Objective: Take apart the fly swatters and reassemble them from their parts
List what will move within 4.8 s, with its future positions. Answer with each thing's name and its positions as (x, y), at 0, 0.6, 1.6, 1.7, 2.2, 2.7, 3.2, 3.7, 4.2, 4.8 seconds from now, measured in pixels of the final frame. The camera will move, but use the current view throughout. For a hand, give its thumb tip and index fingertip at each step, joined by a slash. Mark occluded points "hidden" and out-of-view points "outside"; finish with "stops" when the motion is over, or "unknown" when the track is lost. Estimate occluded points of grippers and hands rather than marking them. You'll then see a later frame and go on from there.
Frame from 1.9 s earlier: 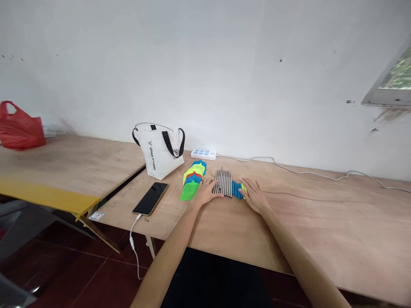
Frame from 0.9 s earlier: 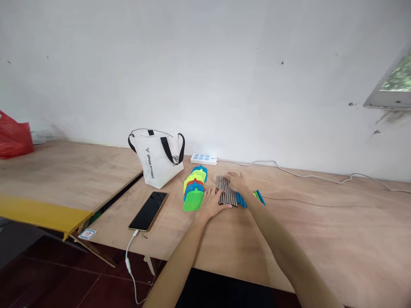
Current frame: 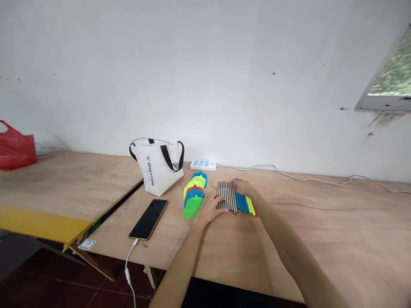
right hand: (232, 189)/(231, 183) (234, 218)/(230, 201) (236, 212)/(233, 204) stops

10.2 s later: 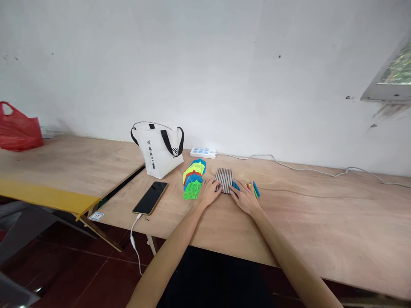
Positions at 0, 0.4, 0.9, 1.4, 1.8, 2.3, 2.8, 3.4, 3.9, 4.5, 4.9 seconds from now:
left hand: (222, 187)/(221, 186) (222, 187)/(222, 186) (218, 187)/(221, 186) (219, 187)/(221, 186) (220, 188)/(221, 188) (220, 186)/(221, 186) (219, 212)/(222, 209) (218, 212)/(220, 206) (216, 208)/(213, 203) (212, 206)/(210, 201) (212, 206)/(211, 201)
right hand: (231, 192)/(228, 187) (231, 191)/(229, 186) (230, 192)/(226, 187) (231, 192)/(226, 185) (233, 193)/(226, 184) (234, 192)/(229, 182) (237, 221)/(230, 216) stops

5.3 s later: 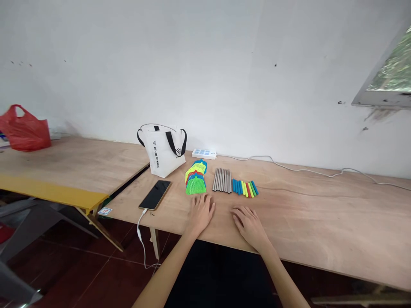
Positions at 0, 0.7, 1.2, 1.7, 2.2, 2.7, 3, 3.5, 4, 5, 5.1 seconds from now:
green handle grip: (252, 188) (252, 188) (252, 188) (252, 188) (252, 188) (252, 188) (252, 188) (252, 188) (252, 188) (261, 210) (259, 208)
blue handle grip: (255, 187) (255, 187) (255, 187) (255, 187) (255, 187) (255, 187) (255, 187) (255, 187) (255, 187) (264, 206) (263, 205)
right hand: (236, 216)/(230, 213) (236, 216)/(230, 213) (236, 216)/(230, 213) (236, 216)/(230, 213) (236, 216)/(230, 213) (236, 216)/(230, 213) (236, 216)/(230, 213) (236, 216)/(230, 213) (237, 215)/(230, 209) (258, 213)/(258, 213) (259, 210)/(258, 209)

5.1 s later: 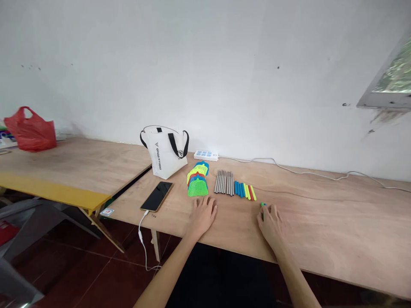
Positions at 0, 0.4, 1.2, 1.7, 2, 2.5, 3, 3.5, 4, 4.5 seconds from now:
green swatter head: (198, 188) (198, 188) (198, 181) (197, 180) (197, 190) (183, 201) (177, 202) stops
blue swatter head: (198, 179) (198, 179) (198, 176) (198, 176) (202, 185) (192, 197) stops
green handle grip: (262, 210) (263, 212) (262, 211) (263, 211) (264, 210) (270, 209) stops
metal telescopic rod: hidden hidden hidden hidden hidden hidden hidden (231, 185) (237, 205) (245, 223)
metal telescopic rod: hidden hidden hidden hidden hidden hidden hidden (230, 184) (233, 203) (239, 209)
left hand: (215, 205)/(216, 201) (213, 203)/(212, 197) (204, 184)/(193, 176) (201, 183)/(189, 172) (200, 196)/(197, 179) (185, 205)/(196, 191) (237, 202)/(236, 191) (239, 207)/(237, 195) (246, 238)/(243, 219) (241, 223)/(250, 225)
right hand: (261, 213)/(261, 212) (263, 216)/(260, 211) (263, 214)/(259, 210) (262, 214)/(260, 210) (264, 214)/(260, 210) (276, 215)/(272, 208) stops

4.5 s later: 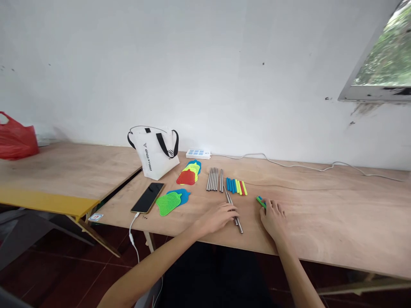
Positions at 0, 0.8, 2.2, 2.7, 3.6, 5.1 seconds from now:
green handle grip: (261, 203) (260, 204) (239, 210) (229, 214) stops
blue handle grip: (263, 202) (261, 202) (265, 201) (265, 201) (265, 201) (233, 211)
metal telescopic rod: (236, 219) (205, 211) (206, 211) (204, 214) stops
metal telescopic rod: (230, 205) (211, 206) (210, 205) (210, 205) (211, 207) (209, 210)
left hand: (233, 219)/(241, 220) (217, 210)/(216, 207) (217, 211)/(215, 212) (220, 215)/(219, 215) (218, 211)/(215, 207) (218, 212)/(214, 212)
right hand: (264, 208)/(262, 202) (266, 208)/(260, 203) (239, 210)/(236, 209) (231, 215)/(226, 214) (241, 209)/(235, 205) (244, 211)/(235, 209)

